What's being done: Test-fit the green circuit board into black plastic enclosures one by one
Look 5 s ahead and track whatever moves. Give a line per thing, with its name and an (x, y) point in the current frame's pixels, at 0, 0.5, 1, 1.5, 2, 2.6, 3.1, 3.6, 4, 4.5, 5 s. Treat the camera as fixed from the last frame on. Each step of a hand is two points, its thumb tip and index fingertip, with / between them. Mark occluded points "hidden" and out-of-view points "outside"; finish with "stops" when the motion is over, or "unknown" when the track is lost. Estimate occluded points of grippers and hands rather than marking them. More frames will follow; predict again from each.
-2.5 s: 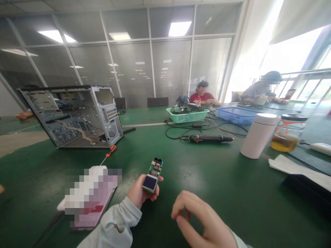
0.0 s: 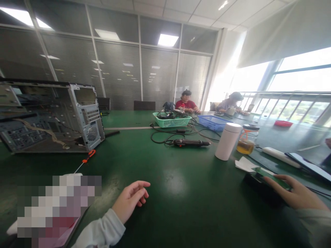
green circuit board with display: (273, 179) (234, 181) (193, 182) (150, 184) (155, 183) (155, 188) (154, 193) (156, 186) (157, 185) (159, 187) (157, 187)
black plastic enclosure: (265, 189) (223, 188) (185, 188) (150, 188) (155, 184) (153, 186) (157, 192) (157, 187) (159, 185) (162, 187) (161, 194)
left hand: (148, 189)/(150, 187) (148, 190)/(151, 189) (147, 190)/(151, 189) (139, 183)/(143, 176) (147, 194)/(147, 176) (145, 186)/(143, 172) (142, 184)/(147, 194) (150, 191)/(151, 183) (149, 191)/(149, 182) (151, 190)/(151, 187) (149, 183)/(148, 188)

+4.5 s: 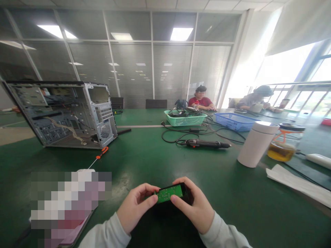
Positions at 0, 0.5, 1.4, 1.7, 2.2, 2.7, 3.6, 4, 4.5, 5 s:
green circuit board with display: (169, 194) (167, 194) (148, 192) (151, 192) (152, 192) (152, 192) (154, 194) (151, 191) (151, 192) (155, 198)
black plastic enclosure: (172, 196) (172, 205) (176, 188) (180, 190) (174, 193) (177, 192) (180, 186) (206, 189) (248, 203) (310, 225)
left hand: (159, 196)/(160, 193) (157, 189)/(156, 193) (139, 174)/(145, 176) (143, 175)/(147, 177) (145, 176)/(148, 178) (145, 176)/(148, 178) (156, 192)/(153, 181) (152, 186)/(149, 180) (152, 187)/(149, 182) (156, 197)/(154, 186)
right hand: (172, 196)/(175, 187) (170, 197)/(173, 198) (180, 178)/(170, 189) (181, 180)/(164, 198) (175, 196)/(174, 187) (178, 187)/(172, 184) (180, 179)/(171, 186) (204, 191)/(209, 180) unknown

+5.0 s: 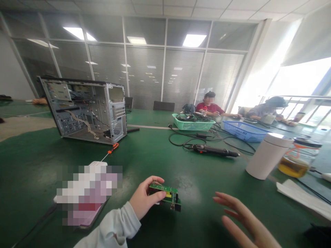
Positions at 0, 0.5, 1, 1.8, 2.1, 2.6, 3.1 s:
green circuit board with display: (165, 194) (171, 206) (177, 207) (180, 216) (180, 216) (181, 211) (184, 207)
left hand: (167, 193)/(164, 183) (172, 202)/(171, 191) (169, 191)/(171, 190) (170, 191)/(171, 190) (170, 191)/(170, 191) (169, 189)/(170, 190) (168, 189)/(169, 190)

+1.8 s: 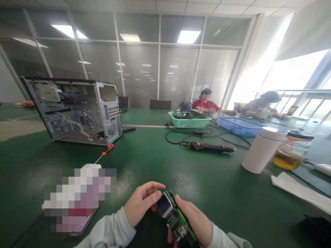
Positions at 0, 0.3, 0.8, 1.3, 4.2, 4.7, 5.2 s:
green circuit board with display: (174, 217) (175, 217) (176, 212) (180, 207) hidden (207, 200) (182, 194)
black plastic enclosure: (317, 231) (317, 231) (317, 231) (317, 231) hidden (205, 203) (182, 197)
right hand: (175, 191)/(161, 210) (175, 191)/(165, 206) (176, 188)/(167, 198) (180, 181)/(166, 202) unknown

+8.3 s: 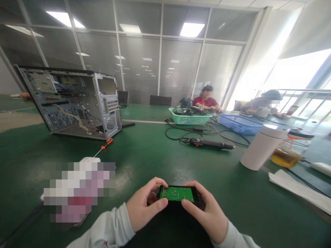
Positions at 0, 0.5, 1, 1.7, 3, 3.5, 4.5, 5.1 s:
green circuit board with display: (176, 194) (177, 196) (178, 196) (178, 195) (177, 196) (178, 197) (175, 197) (172, 200)
black plastic enclosure: (178, 197) (180, 199) (180, 199) (181, 198) (181, 198) (181, 200) (181, 205) (180, 209)
left hand: (168, 200)/(167, 190) (168, 200)/(166, 194) (168, 199)/(166, 196) (168, 199)/(167, 195) (166, 196)/(165, 194) (166, 195)/(165, 198) (163, 194)/(173, 192) (169, 202)/(173, 201)
right hand: (182, 200)/(183, 191) (183, 201)/(183, 192) (183, 200)/(183, 192) (183, 199)/(184, 192) (182, 201)/(183, 191) (184, 199)/(184, 194) (182, 203)/(181, 193) (180, 208)/(178, 199)

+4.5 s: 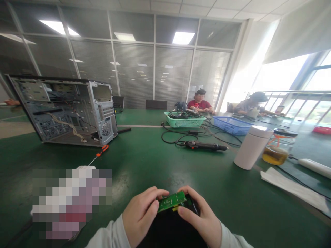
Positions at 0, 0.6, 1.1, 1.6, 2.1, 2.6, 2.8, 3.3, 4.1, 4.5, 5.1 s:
green circuit board with display: (171, 202) (169, 205) (165, 197) (160, 195) (156, 192) (148, 187) (147, 187) (149, 189) (150, 189) (155, 194) (152, 190)
black plastic enclosure: (177, 209) (177, 214) (176, 214) (177, 212) (177, 210) (179, 201) (184, 202) (186, 199) (181, 198) (181, 198) (185, 195)
left hand: (159, 200)/(170, 197) (166, 207)/(169, 206) (162, 193)/(167, 198) (157, 191)/(161, 194) (150, 184)/(155, 184) (143, 179)/(151, 190) (142, 180)/(154, 187) (145, 181)/(152, 193) (146, 180)/(152, 194) (145, 189)/(150, 188) (147, 181)/(154, 195)
right hand: (179, 207)/(177, 198) (176, 212)/(175, 204) (177, 207)/(174, 194) (177, 205)/(176, 196) (178, 204)/(177, 197) (189, 200)/(183, 193) (189, 192)/(177, 193) (190, 188)/(168, 196) (189, 189)/(171, 196) (188, 189)/(171, 195) (191, 186)/(172, 201)

